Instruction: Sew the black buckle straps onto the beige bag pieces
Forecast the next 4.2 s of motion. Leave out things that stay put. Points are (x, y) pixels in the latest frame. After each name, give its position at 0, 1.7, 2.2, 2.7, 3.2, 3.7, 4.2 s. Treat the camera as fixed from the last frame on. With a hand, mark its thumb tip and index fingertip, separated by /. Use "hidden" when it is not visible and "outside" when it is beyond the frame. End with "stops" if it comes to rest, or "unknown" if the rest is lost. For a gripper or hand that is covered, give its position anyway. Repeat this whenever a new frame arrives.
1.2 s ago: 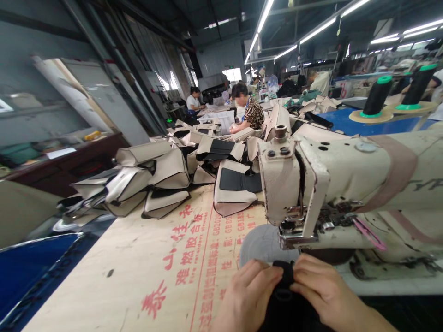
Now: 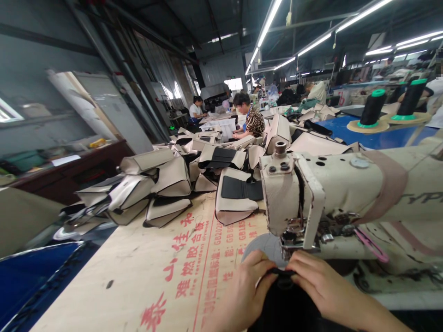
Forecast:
beige bag piece with black lining and strap: (285, 304) (227, 306) (223, 299) (220, 284) stops
left hand: (274, 274)/(283, 273) (307, 312)/(297, 295) (291, 245)/(275, 258) (281, 241)/(276, 260) stops
right hand: (296, 277)/(288, 281) (289, 255)/(283, 259) (289, 258)/(280, 259) (286, 253)/(278, 254) (289, 254)/(285, 251) (290, 247)/(281, 259) (288, 248)/(282, 259)

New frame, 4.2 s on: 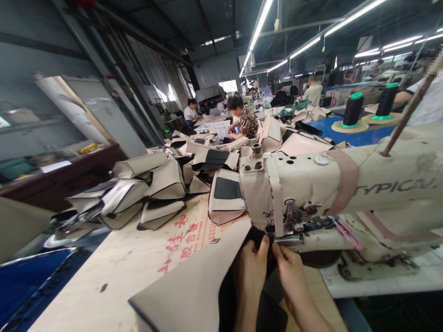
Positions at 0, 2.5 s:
beige bag piece with black lining and strap: (209, 279) (210, 289)
right hand: (273, 243)/(268, 254) (417, 261)/(413, 246)

